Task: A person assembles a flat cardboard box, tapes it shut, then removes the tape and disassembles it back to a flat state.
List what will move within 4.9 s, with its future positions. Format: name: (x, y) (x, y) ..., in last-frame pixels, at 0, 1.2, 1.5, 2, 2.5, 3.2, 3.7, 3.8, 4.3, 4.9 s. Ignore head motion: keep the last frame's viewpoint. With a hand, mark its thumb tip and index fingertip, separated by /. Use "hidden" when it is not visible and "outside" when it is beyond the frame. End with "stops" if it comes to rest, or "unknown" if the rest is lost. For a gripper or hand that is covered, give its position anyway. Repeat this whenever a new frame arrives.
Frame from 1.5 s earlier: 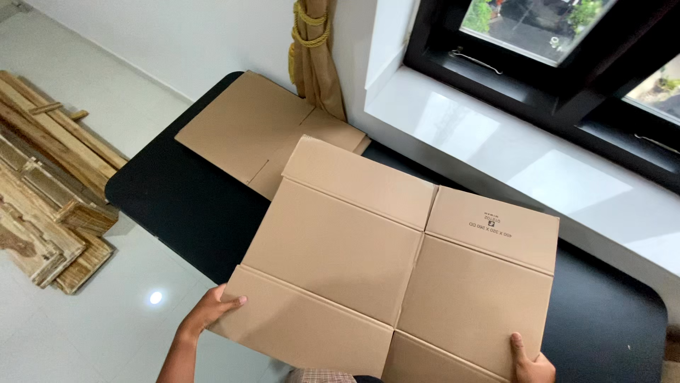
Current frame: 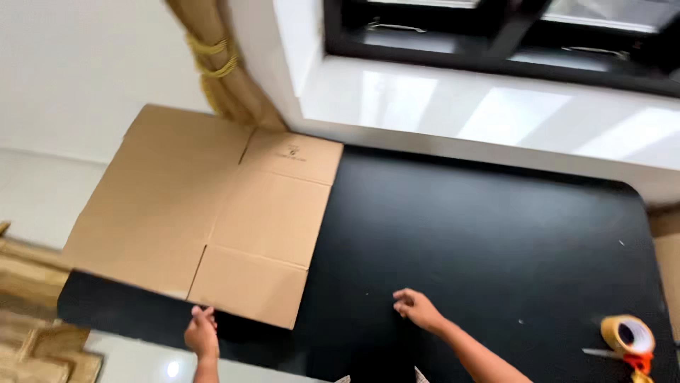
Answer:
orange-handled scissors: (627, 359) (627, 359) (627, 359) outside outside outside outside stops
left hand: (192, 305)/(213, 306) outside outside outside outside outside outside outside outside outside
right hand: (395, 305)/(392, 297) outside outside outside outside outside outside outside outside outside

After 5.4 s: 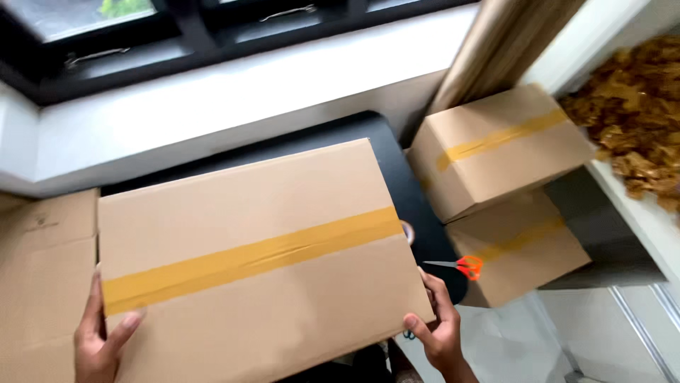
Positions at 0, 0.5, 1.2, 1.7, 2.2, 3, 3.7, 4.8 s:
taped cardboard box: (260, 261) (221, 275) (215, 269) (216, 270) (214, 270) (223, 259) (224, 255) (218, 251)
strip of brown packing tape: (258, 259) (258, 259) (258, 259) (258, 259) (258, 259) (258, 259) (222, 244) (205, 250)
left hand: (136, 313)/(103, 271) (104, 320)/(75, 297) (126, 299)/(105, 282) (123, 299)/(105, 283) (103, 305)/(82, 299) (278, 266)/(260, 224) (294, 258)/(270, 216) (295, 257)/(269, 218)
right hand: (408, 317)/(420, 274) (315, 286)/(323, 272) (295, 262)/(312, 239) (296, 261)/(311, 238) (295, 261)/(309, 237) (299, 259)/(320, 240) (322, 218)/(316, 215) (328, 225)/(326, 216)

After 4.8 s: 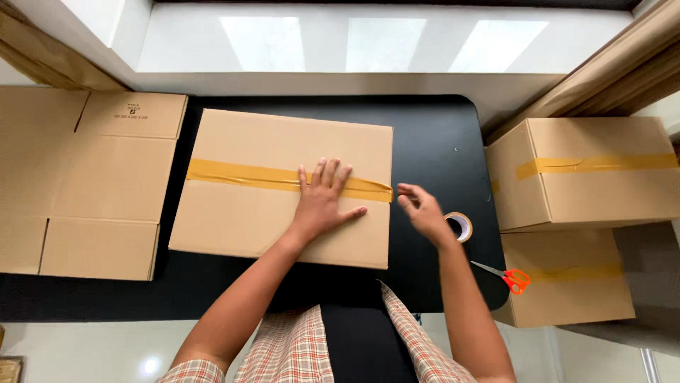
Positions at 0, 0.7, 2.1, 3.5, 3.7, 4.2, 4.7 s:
taped cardboard box: (287, 186) (294, 193) (335, 193) (314, 203) (313, 205) (306, 202) (305, 201)
strip of brown packing tape: (287, 180) (289, 186) (279, 208) (223, 229) (222, 238) (232, 241) (213, 237)
left hand: (366, 213)/(350, 169) (356, 203)/(355, 182) (302, 218)/(275, 207) (206, 238)/(216, 228) (215, 245)/(215, 241) (230, 239)/(222, 229) (230, 223)/(228, 228)
right hand: (400, 194)/(398, 185) (374, 184)/(376, 182) (346, 175)/(363, 160) (255, 229)/(254, 206) (260, 227)/(258, 204) (263, 221)/(263, 200) (254, 222)/(267, 201)

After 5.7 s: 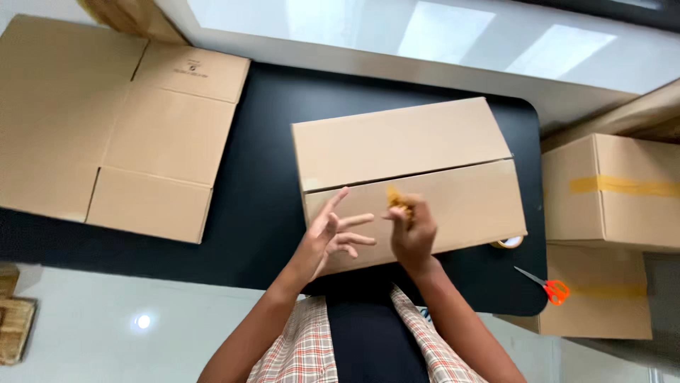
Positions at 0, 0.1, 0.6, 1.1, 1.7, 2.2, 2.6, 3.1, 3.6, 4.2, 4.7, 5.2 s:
taped cardboard box: (407, 183) (407, 183) (397, 172) (379, 176) (369, 174) (389, 172) (381, 130) (391, 137) (384, 145) (386, 155) (381, 164) (379, 164)
strip of brown packing tape: (399, 203) (463, 200) (503, 263) (485, 259) (488, 260) stops
left hand: (336, 222)/(339, 187) (352, 223)/(351, 193) (344, 188)/(327, 154) (304, 160)/(302, 148) (297, 156)/(271, 151) (313, 165)/(292, 151) (301, 189)/(286, 169) (354, 153)/(341, 179) (368, 171)/(355, 180) (357, 242)/(349, 237) (388, 173)/(389, 156) (385, 157)/(382, 151)
right hand: (389, 212)/(396, 201) (464, 201)/(469, 189) (498, 259)/(510, 258) (493, 260)/(492, 254) (497, 198)/(477, 203) (495, 185)/(494, 171) (455, 201)/(465, 187) (446, 123)/(446, 116) (419, 80)/(437, 64) (417, 192)/(438, 174) (408, 216)/(417, 207) (419, 205)/(423, 209)

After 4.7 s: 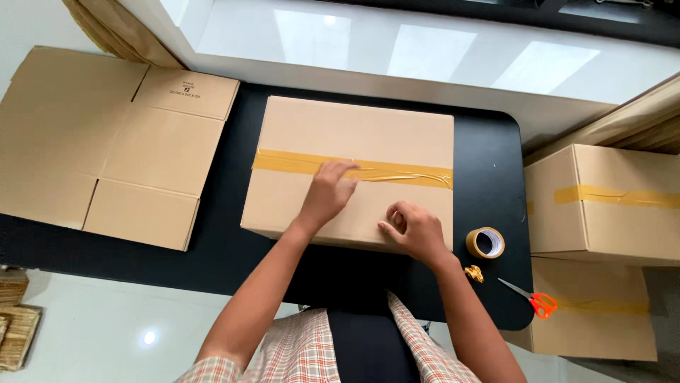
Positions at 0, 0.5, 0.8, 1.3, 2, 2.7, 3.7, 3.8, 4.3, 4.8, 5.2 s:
taped cardboard box: (353, 173) (353, 173) (352, 174) (351, 172) (316, 181) (315, 182) (325, 183) (326, 188) stops
strip of brown packing tape: (356, 170) (356, 170) (356, 170) (356, 170) (356, 170) (367, 175) (415, 178) (407, 179) (366, 180) (372, 178) (346, 181)
left hand: (360, 182)/(362, 166) (361, 167)/(357, 161) (373, 190)/(373, 166) (366, 180)/(364, 170) (380, 188)/(377, 184) (379, 188)/(372, 187) (401, 226)/(405, 189) (408, 222)/(410, 192) (409, 228)/(411, 195) (395, 210)/(400, 197) (382, 200)/(396, 199)
right hand: (381, 224)/(390, 215) (393, 213)/(396, 218) (401, 209)/(404, 213) (440, 194)/(459, 187) (413, 224)/(409, 214) (402, 215)/(402, 206) (435, 208)/(431, 213) (433, 211)/(430, 215) (459, 198)/(455, 198) (468, 193)/(464, 191) (387, 213)/(388, 201)

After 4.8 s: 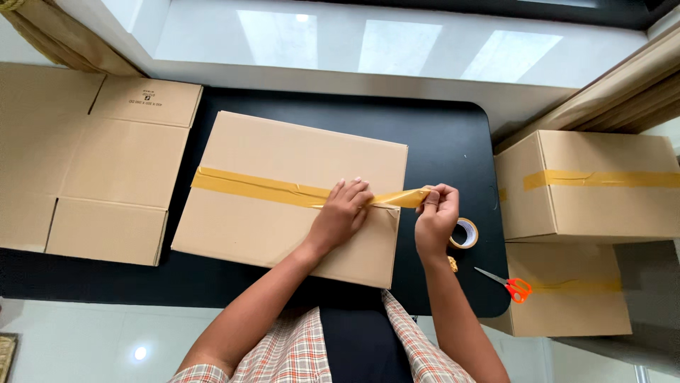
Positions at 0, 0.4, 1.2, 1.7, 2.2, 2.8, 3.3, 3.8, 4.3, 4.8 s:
taped cardboard box: (295, 197) (293, 198) (331, 192) (340, 189) (339, 188) (339, 188) (339, 188) (340, 186) (336, 175) (333, 161)
strip of brown packing tape: (306, 195) (278, 200) (303, 205) (255, 217) (259, 206) (227, 217) (185, 220) (182, 216) (161, 217) (82, 261)
left hand: (367, 211)/(371, 199) (351, 203)/(364, 202) (274, 220)/(254, 189) (298, 220)/(282, 193) (320, 210)/(313, 196) (270, 204)/(262, 222) (256, 207)/(274, 207) (272, 209)/(251, 204) (253, 211)/(236, 225) (225, 226)/(231, 230)
right hand: (436, 190)/(432, 189) (358, 215)/(359, 204) (388, 176)/(383, 178) (348, 193)/(356, 207) (322, 200)/(327, 218) (342, 193)/(338, 201) (295, 210)/(296, 203) (306, 199)/(304, 200) (295, 205)/(296, 181) (305, 185)/(304, 162)

